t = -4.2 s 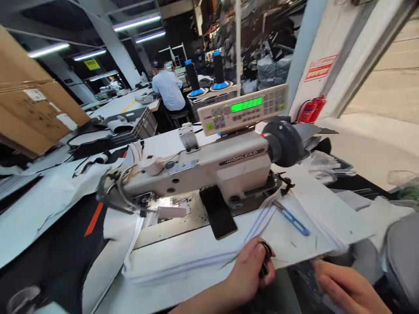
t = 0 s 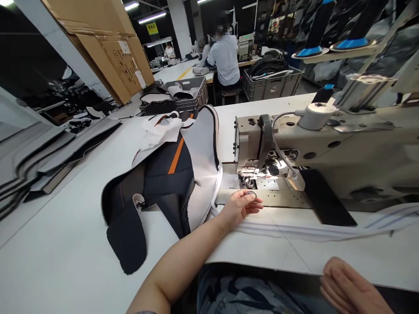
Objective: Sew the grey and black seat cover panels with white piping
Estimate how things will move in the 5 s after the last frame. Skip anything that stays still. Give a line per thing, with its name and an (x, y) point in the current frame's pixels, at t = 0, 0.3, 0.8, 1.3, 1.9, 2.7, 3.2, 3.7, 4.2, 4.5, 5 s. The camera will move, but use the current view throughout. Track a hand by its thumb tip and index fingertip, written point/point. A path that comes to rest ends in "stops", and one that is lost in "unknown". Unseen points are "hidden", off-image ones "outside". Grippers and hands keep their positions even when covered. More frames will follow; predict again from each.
small metal bobbin with black thread: (252, 194) (251, 192) (251, 186) (244, 182) (245, 184) (249, 183) stops
blue-handled thread snips: outside outside outside outside outside outside outside (329, 225) (262, 195) (262, 194) (286, 188)
left hand: (257, 196)/(253, 197) (254, 191)/(249, 198) (249, 189)/(253, 186) (240, 197)/(248, 184) (241, 195)/(247, 186) (250, 194)/(256, 196) (252, 191)/(253, 196) (234, 185)/(234, 189) (237, 186)/(234, 190) (238, 181)/(235, 186) (235, 178)/(236, 183)
right hand: (335, 266)/(333, 282) (299, 279)/(292, 268) (254, 188)/(252, 192) (256, 179)/(255, 182) (255, 188)/(254, 182) unknown

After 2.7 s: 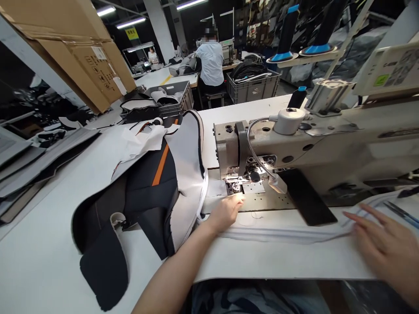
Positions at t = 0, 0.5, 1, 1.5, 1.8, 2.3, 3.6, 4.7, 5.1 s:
blue-handled thread snips: (403, 214) (403, 214) (307, 220) (240, 197) (239, 196) (256, 193) (238, 195) (242, 199) (235, 199)
left hand: (237, 202)/(243, 203) (239, 198)/(240, 203) (222, 193)/(222, 197) (224, 193)/(222, 197) (225, 187)/(223, 193) (223, 185)/(224, 189) (219, 182)/(220, 188) (217, 181)/(218, 186) (216, 180)/(216, 186)

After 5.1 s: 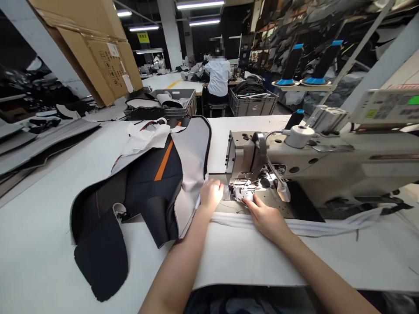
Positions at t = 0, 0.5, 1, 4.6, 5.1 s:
blue-handled thread snips: (244, 202) (233, 210) (230, 194) hidden hidden
right hand: (252, 211)/(244, 201) (231, 203)/(229, 209) (226, 190)/(227, 196) (383, 117)/(374, 123) (378, 140)/(370, 142)

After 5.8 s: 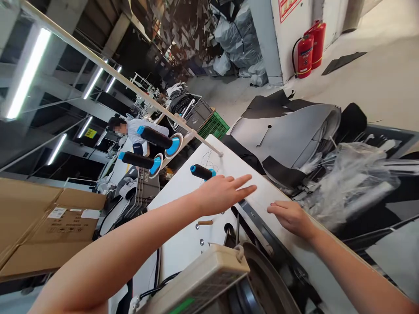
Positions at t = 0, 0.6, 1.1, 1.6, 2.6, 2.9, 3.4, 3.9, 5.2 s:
loose strand of black thread: (223, 168) (229, 191) (234, 200) (239, 193) (234, 208) (236, 205) (235, 197) stops
left hand: (234, 193)/(251, 187) (229, 199)/(229, 197) (238, 211)/(242, 213) (238, 197)/(236, 200) (240, 208)/(240, 209) (239, 205)/(240, 209) (235, 200)/(238, 209) stops
right hand: (274, 209)/(268, 216) (291, 197)/(286, 191) (234, 208)/(225, 194) (243, 196)/(240, 197) (243, 208)/(242, 208) (244, 205)/(241, 205) (242, 199)/(240, 201) (244, 196)/(243, 199) (244, 194)/(245, 198)

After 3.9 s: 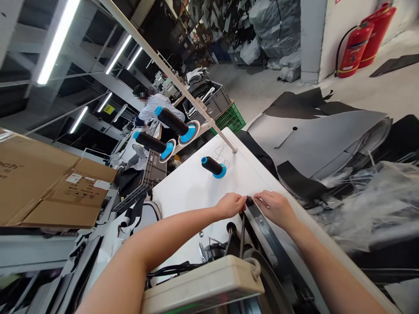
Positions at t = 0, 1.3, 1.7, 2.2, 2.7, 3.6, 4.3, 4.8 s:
loose strand of black thread: (249, 198) (249, 198) (249, 197) (249, 197) (244, 193) (251, 195) (248, 205) (250, 207)
left hand: (245, 198)/(244, 212) (244, 200)/(242, 211) (244, 199)/(242, 211) (245, 199)/(243, 210) (243, 203)/(245, 200) (247, 204)/(246, 207) (245, 208)/(244, 209) (245, 216)/(245, 218)
right hand: (255, 199)/(253, 202) (255, 197)/(255, 201) (256, 196)/(256, 200) (255, 196)/(255, 199) (257, 198)/(244, 190) (260, 195)/(254, 193) (251, 204)/(250, 210) (250, 208)/(250, 213)

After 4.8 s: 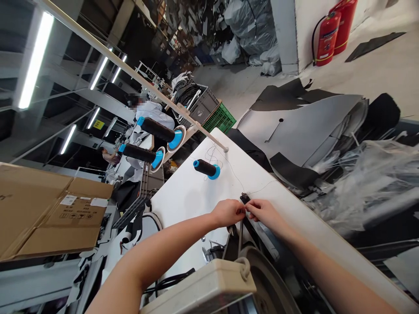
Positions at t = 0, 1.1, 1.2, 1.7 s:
loose strand of black thread: (245, 205) (243, 197) (243, 197) (247, 195)
left hand: (242, 215)/(243, 217) (231, 202)/(230, 206) (233, 198)/(231, 201) (239, 194)/(240, 196)
right hand: (245, 206)/(246, 211) (252, 203)/(253, 206) (253, 204)/(254, 206) (255, 204)/(258, 208)

